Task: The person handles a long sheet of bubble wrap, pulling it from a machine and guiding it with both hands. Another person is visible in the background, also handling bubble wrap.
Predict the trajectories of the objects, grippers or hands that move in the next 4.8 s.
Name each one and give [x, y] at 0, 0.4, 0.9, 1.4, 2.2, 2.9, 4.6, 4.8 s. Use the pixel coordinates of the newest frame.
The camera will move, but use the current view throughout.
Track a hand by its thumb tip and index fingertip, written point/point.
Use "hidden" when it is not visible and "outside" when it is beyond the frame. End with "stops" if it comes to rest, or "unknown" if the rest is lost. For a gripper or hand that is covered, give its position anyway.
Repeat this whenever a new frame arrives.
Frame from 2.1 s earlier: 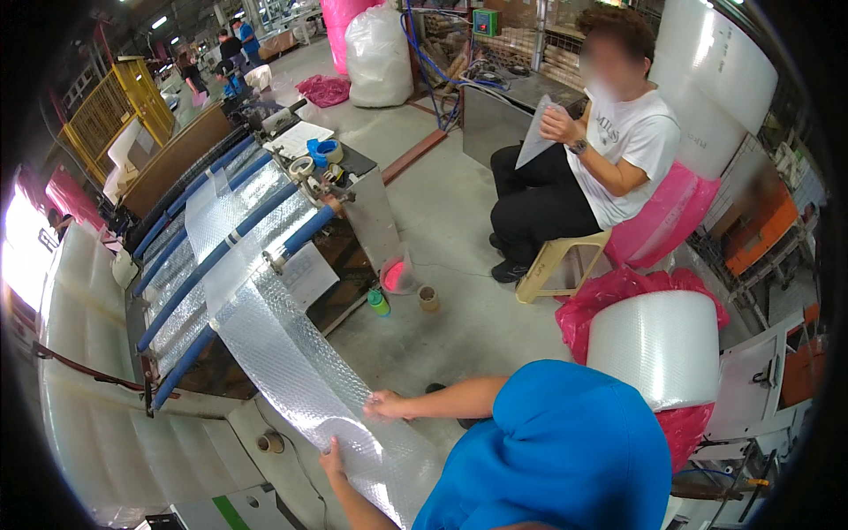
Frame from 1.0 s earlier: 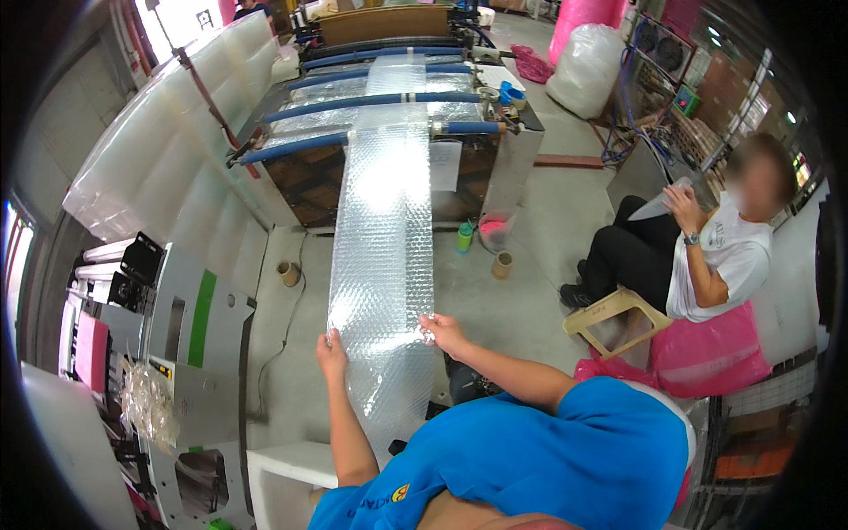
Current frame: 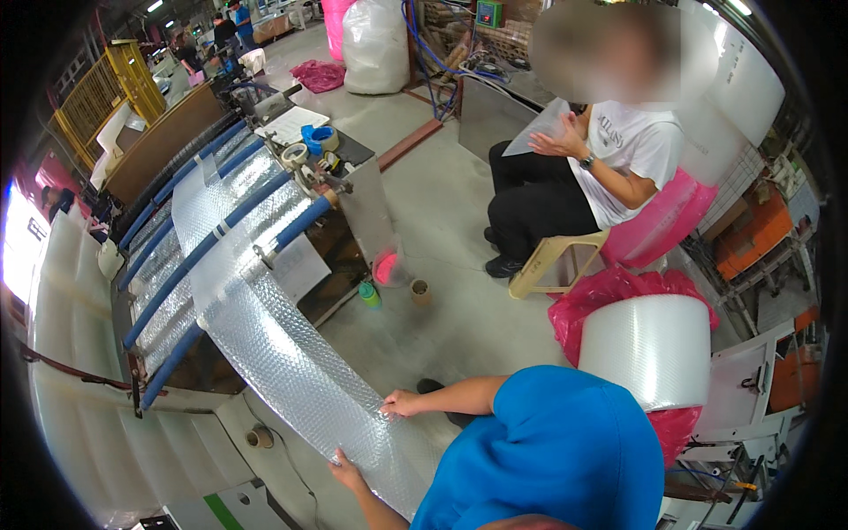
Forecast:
long clear bubble wrap sheet: [285, 358] [271, 343] [291, 360] [315, 397] [311, 381] [288, 355] [275, 361] [280, 363]
left hand: [338, 449]/[334, 457] [295, 417]/[292, 427] [346, 448]/[331, 461] [347, 461]/[336, 465] [373, 466]/[354, 465] [338, 445]/[335, 452] [325, 438]/[314, 442] [328, 434]/[319, 440]
right hand: [382, 410]/[387, 413] [337, 372]/[342, 374] [363, 392]/[365, 391] [384, 428]/[380, 427] [399, 484]/[404, 489] [348, 378]/[352, 380] [343, 432]/[336, 446] [373, 471]/[370, 483]

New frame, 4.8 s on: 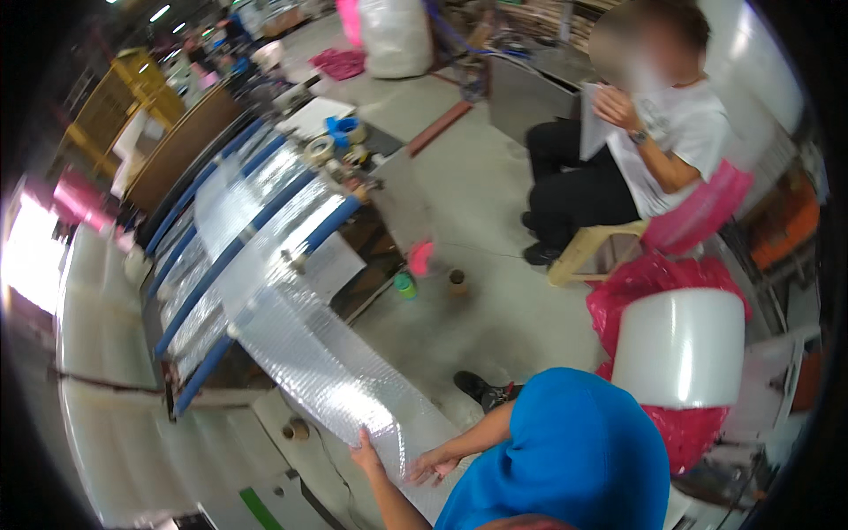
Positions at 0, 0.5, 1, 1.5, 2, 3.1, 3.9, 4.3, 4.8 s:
long clear bubble wrap sheet: [315, 360] [335, 360] [317, 340] [302, 329] [302, 344] [335, 356] [333, 333] [313, 336] [334, 351]
left hand: [364, 430]/[355, 435] [376, 430]/[365, 436] [351, 402]/[341, 416] [306, 363]/[301, 367] [328, 413]/[333, 410] [376, 438]/[375, 440] [367, 402]/[364, 410] [316, 374]/[316, 380] [379, 431]/[378, 437]
right hand: [408, 468]/[404, 478] [430, 448]/[431, 443] [368, 357]/[371, 359] [341, 338]/[334, 319] [341, 412]/[331, 417] [406, 390]/[407, 388] [393, 359]/[394, 361] [342, 319]/[342, 322] [417, 404]/[420, 404]

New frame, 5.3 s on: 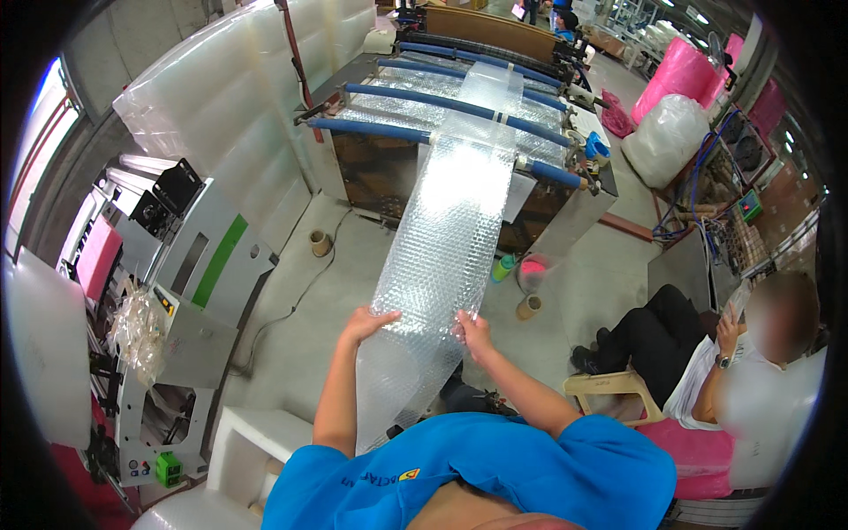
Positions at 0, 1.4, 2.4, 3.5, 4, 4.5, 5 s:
long clear bubble wrap sheet: [440, 252] [448, 239] [449, 226] [441, 248] [443, 240] [437, 229] [449, 199]
left hand: [395, 316]/[386, 315] [402, 350]/[382, 340] [409, 288]/[384, 287] [388, 310]/[370, 313] [392, 315]/[376, 321] [394, 296]/[383, 300] [411, 225]/[400, 231]
right hand: [461, 313]/[456, 319] [452, 338]/[452, 344] [463, 280]/[458, 285] [454, 327]/[455, 333] [449, 338]/[451, 341] [454, 321]/[455, 322] [469, 244]/[469, 247]

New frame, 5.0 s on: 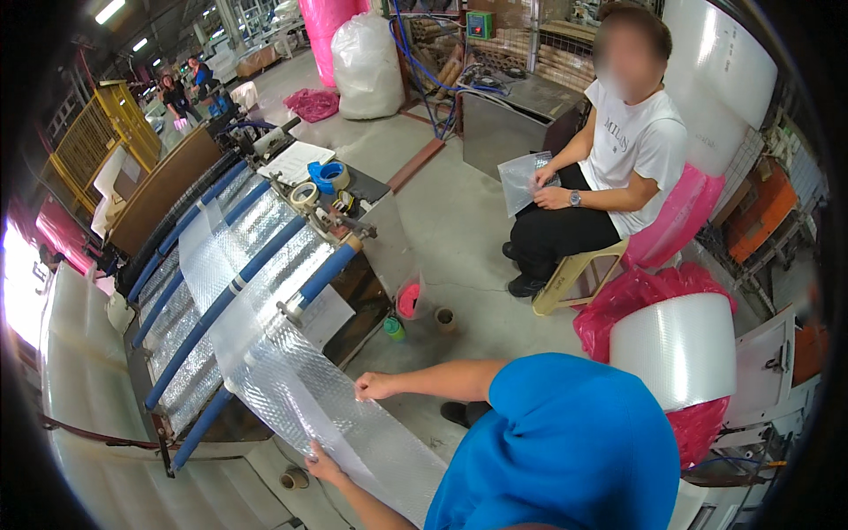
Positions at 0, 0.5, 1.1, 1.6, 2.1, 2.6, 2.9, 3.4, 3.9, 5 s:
long clear bubble wrap sheet: [302, 391] [321, 414] [346, 455] [342, 424] [328, 403] [307, 399] [303, 399] [314, 405] [341, 440] [326, 415]
left hand: [315, 442]/[317, 451] [395, 486]/[381, 490] [381, 522]/[370, 525] [403, 499]/[390, 504] [410, 488]/[395, 500] [359, 455]/[345, 462] [328, 442]/[327, 448] [387, 484]/[380, 489] [400, 520]/[388, 526] [387, 509]/[396, 510]
right hand: [360, 399]/[362, 397] [413, 455]/[413, 453] [426, 461]/[430, 464] [430, 450]/[434, 450] [436, 451]/[438, 444] [387, 416]/[390, 413] [350, 392]/[352, 393] [395, 439]/[397, 440] [427, 457]/[431, 460] [424, 455]/[430, 453]

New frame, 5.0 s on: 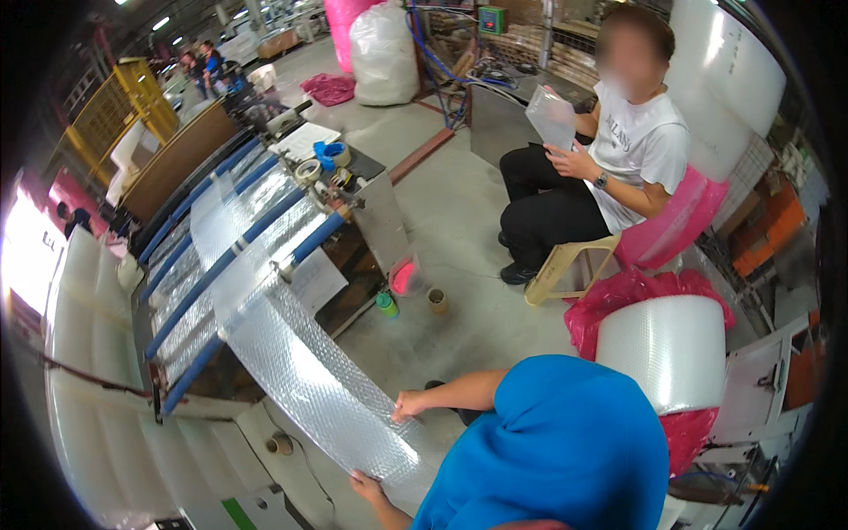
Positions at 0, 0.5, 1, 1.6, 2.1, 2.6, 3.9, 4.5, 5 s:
long clear bubble wrap sheet: [307, 371] [291, 357] [281, 349] [311, 372] [316, 415] [328, 389] [301, 352] [305, 373] [305, 373]
left hand: [354, 471]/[363, 474] [328, 437]/[334, 441] [296, 409]/[297, 415] [369, 458]/[356, 469] [346, 483]/[346, 486] [361, 470]/[363, 471] [296, 401]/[305, 411] [361, 460]/[351, 464] [349, 459]/[339, 466]
right hand: [393, 420]/[400, 420] [369, 390]/[375, 390] [325, 350]/[327, 351] [389, 418]/[391, 418] [374, 424]/[371, 408] unknown

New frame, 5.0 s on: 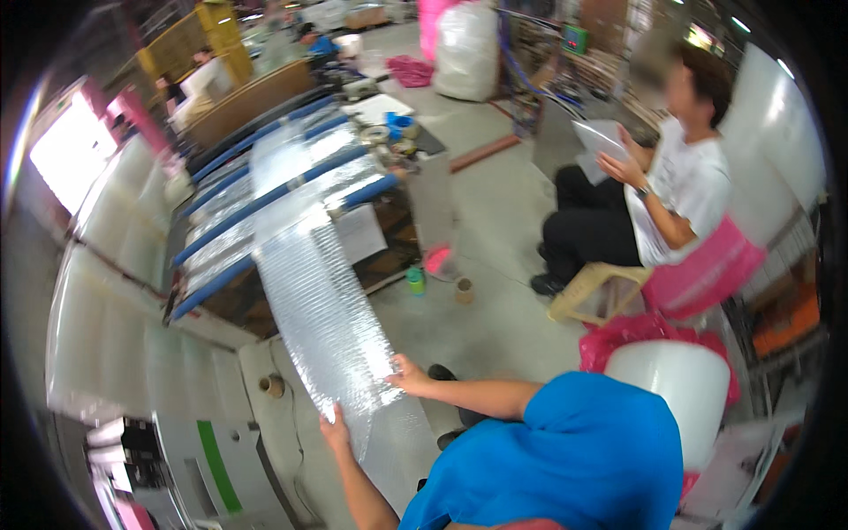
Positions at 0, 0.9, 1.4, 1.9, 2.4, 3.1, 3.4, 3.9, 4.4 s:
long clear bubble wrap sheet: [322, 311] [341, 327] [333, 301] [318, 283] [327, 292] [328, 304] [330, 312] [336, 323] [330, 302]
left hand: [336, 406]/[324, 411] [354, 406]/[349, 411] [338, 363]/[333, 371] [318, 315]/[310, 321] [329, 344]/[330, 349] [348, 386]/[341, 390] [356, 409]/[350, 419] [354, 415]/[352, 421] [332, 374]/[328, 380]
right hand: [386, 379]/[389, 362] [408, 384]/[412, 385] [385, 345]/[391, 346] [351, 288]/[358, 277] [355, 336]/[344, 350] [375, 327]/[382, 317] [395, 366]/[396, 368] [399, 366]/[400, 370] [375, 327]/[377, 333]

